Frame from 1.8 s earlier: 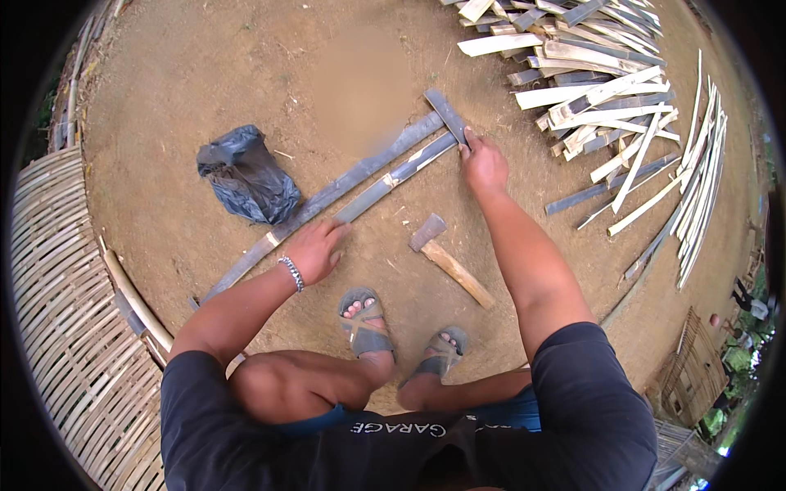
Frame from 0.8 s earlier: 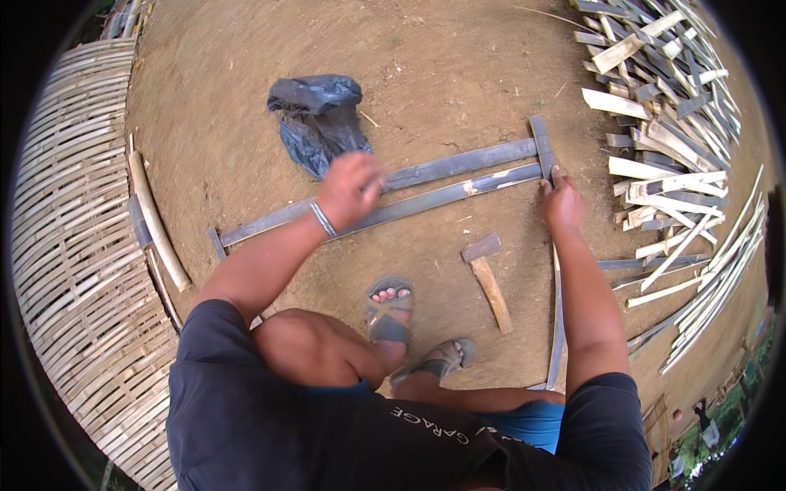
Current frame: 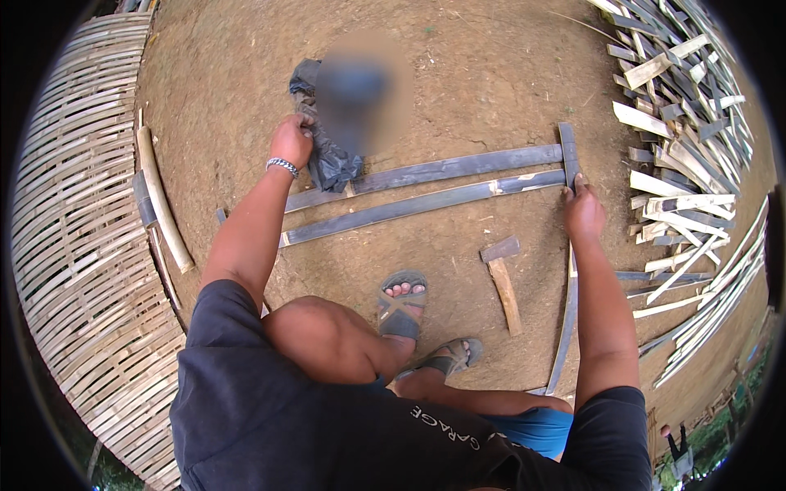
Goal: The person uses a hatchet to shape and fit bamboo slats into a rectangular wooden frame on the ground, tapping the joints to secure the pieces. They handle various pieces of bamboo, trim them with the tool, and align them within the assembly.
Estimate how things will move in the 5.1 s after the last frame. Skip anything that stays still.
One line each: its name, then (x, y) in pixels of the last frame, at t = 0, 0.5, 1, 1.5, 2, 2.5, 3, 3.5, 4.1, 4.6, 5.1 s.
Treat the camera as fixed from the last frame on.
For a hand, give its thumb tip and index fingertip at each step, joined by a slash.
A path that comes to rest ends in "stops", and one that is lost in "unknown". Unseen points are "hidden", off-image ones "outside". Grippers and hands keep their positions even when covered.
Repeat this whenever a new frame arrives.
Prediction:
hatchet with wooden handle: (504, 284) (504, 284) (504, 284) (504, 284) (498, 281) (482, 287) (535, 261) (521, 270) stops
black plastic bag: (334, 123) (335, 118) (352, 109) (334, 50) (334, 50) (334, 50) (334, 50) (334, 50) (322, 64) (331, 46) (364, 71)
rectangular bamboo frame: (572, 265) (572, 268) (565, 163) (574, 273) stops
left hand: (307, 133)/(308, 123) (312, 139)/(310, 133) (319, 121)/(317, 118) (305, 94)/(297, 98) (293, 82)/(290, 88) (290, 82)/(290, 81) (286, 94)/(279, 106) (305, 114)/(299, 113) (306, 126)/(309, 119) (293, 96)/(298, 74) (306, 101)/(295, 80)
right hand: (568, 190)/(578, 177) (568, 193)/(579, 178) (563, 195)/(575, 175) (514, 263)/(535, 237) (495, 301)/(508, 282) (467, 304)/(470, 287) (513, 272)/(522, 258) (504, 286)/(511, 271) stops

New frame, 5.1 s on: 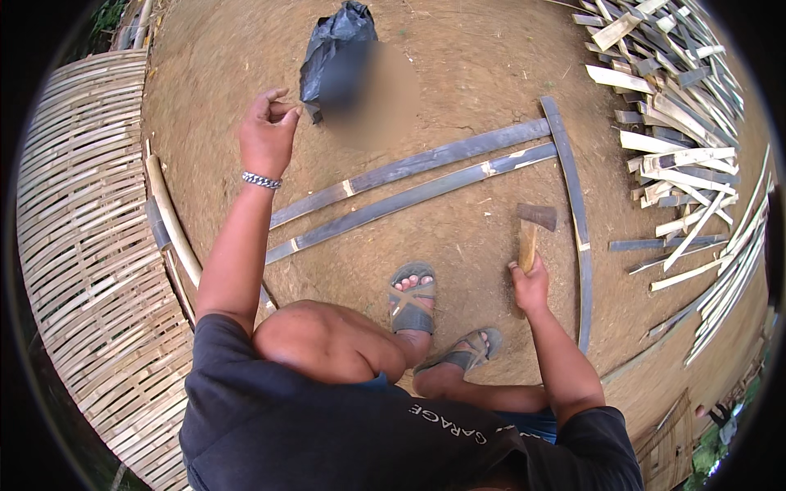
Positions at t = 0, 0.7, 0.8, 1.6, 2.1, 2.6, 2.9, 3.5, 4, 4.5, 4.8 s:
hatchet with wooden handle: (528, 245) (380, 150) (390, 164) (557, 244) (595, 193) stops
left hand: (297, 109)/(286, 92) (323, 131)/(309, 130) (323, 129)/(311, 128) (510, 182)/(505, 178) (552, 141)/(548, 137) (556, 145)/(552, 140) (555, 140)/(553, 135) (548, 138)/(547, 133) (552, 144)/(552, 138) (554, 147)/(553, 142) (554, 148)/(554, 144)
right hand: (513, 264)/(522, 250) (396, 178)/(397, 153) (406, 189)/(407, 165) (541, 252)/(554, 244) (571, 194)/(588, 198) stops

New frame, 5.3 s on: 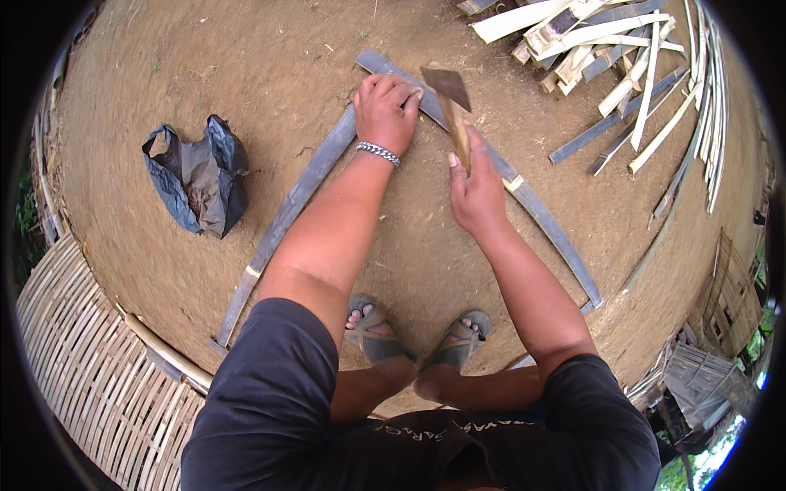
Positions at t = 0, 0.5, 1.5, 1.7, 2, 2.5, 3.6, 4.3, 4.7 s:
hatchet with wooden handle: (459, 133) (455, 137) (463, 127) (462, 130) (488, 135) (450, 133) (495, 89) (461, 141) (458, 129)
dark bamboo slat with pale chipped patches: hidden hidden (400, 108) (406, 109) (407, 110) (410, 109) (311, 248) hidden hidden
left hand: (415, 97)/(413, 93) (417, 98)/(414, 94) (425, 121)/(378, 64) (438, 121)/(381, 64) (434, 122)/(382, 65) (437, 122)/(385, 66) (440, 120)/(385, 68) unknown
right hand: (454, 159)/(467, 121) (454, 168)/(463, 130) (459, 157)/(472, 127) (460, 161)/(471, 127) (458, 164)/(479, 126) (456, 172)/(462, 134) (481, 141)/(490, 107) (460, 174)/(473, 142) (458, 164)/(466, 131)

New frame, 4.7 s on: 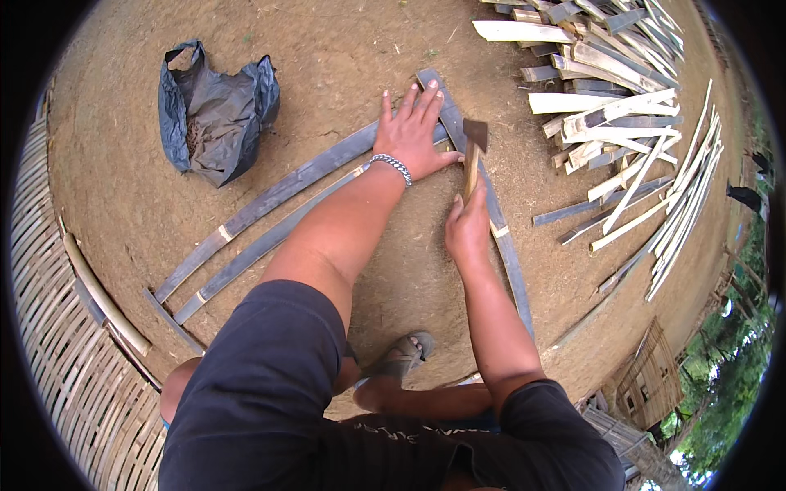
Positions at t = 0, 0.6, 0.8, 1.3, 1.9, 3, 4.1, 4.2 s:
hatchet with wooden handle: (472, 169) (516, 199) (478, 164) (511, 181) (450, 249) (424, 262) (446, 251) (444, 248)
dark bamboo slat with pale chipped patches: hidden hidden hidden (287, 228) (304, 213) (304, 213) (294, 220) (292, 219)
right hand: (459, 200)/(477, 174) (469, 200)/(490, 180) (473, 195)/(490, 172) (497, 206)/(515, 185) (438, 278)/(450, 255) (421, 292)/(435, 276) (442, 287)/(453, 262) (442, 286)/(454, 261)

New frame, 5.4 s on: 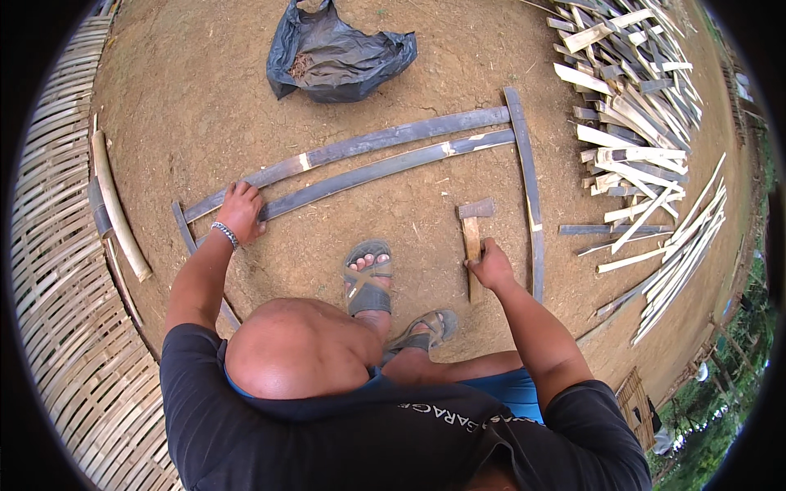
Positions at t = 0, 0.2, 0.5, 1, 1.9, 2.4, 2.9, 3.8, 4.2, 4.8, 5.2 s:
dark bamboo slat with pale chipped patches: (368, 173) (371, 172) (367, 167) (395, 163) (434, 162) stops
left hand: (261, 226)/(257, 203) (261, 225)/(256, 202) (258, 221)/(253, 198) (259, 217)/(252, 198) (205, 273)/(194, 278) (203, 279)/(200, 276) (221, 236)/(220, 229) (514, 125)/(513, 122) (516, 105)/(511, 101) (312, 37)/(300, 35) (384, 83)/(373, 41)
right hand: (468, 263)/(484, 249) (468, 263)/(484, 249) (466, 263)/(483, 249) (463, 263)/(478, 248) (530, 237)/(545, 225) (528, 234)/(542, 231) (520, 237)/(540, 232) (472, 339)/(473, 341) (475, 329)/(477, 327) (471, 285)/(474, 280) (475, 285)/(478, 281)

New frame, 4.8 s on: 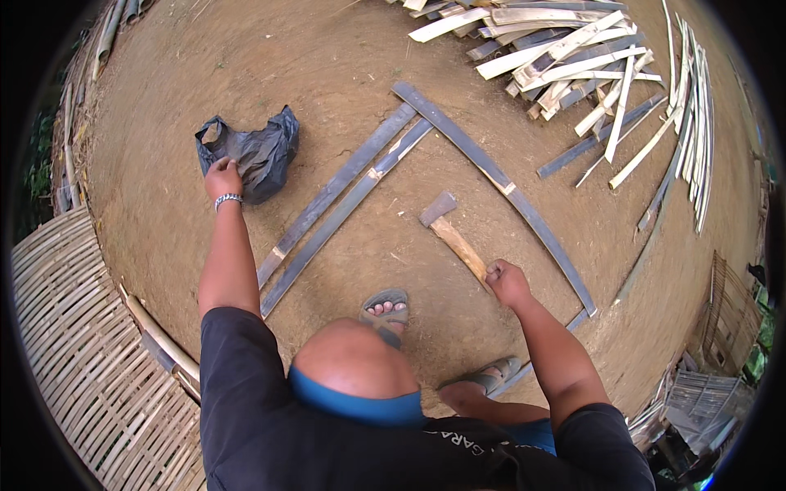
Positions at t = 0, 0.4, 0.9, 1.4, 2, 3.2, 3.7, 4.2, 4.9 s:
black plastic bag: (249, 155) (251, 159) (268, 170) (309, 177) stops
long dark bamboo slat: hidden hidden hidden hidden (487, 8) (500, 28) (507, 32) (511, 33) (531, 39)
left hand: (236, 154)/(229, 156) (306, 154)/(279, 127) (298, 216)/(291, 213) (385, 109)/(378, 76) (430, 27)/(424, 28) (381, 74)/(395, 69) (383, 86)/(401, 77) (387, 90)/(404, 79) (388, 109)/(405, 95)
right hand: (490, 278)/(491, 270) (493, 275)/(497, 270) (487, 278)/(493, 272) (485, 273)/(490, 267) (476, 322)/(481, 317) (482, 307)/(487, 299) stops

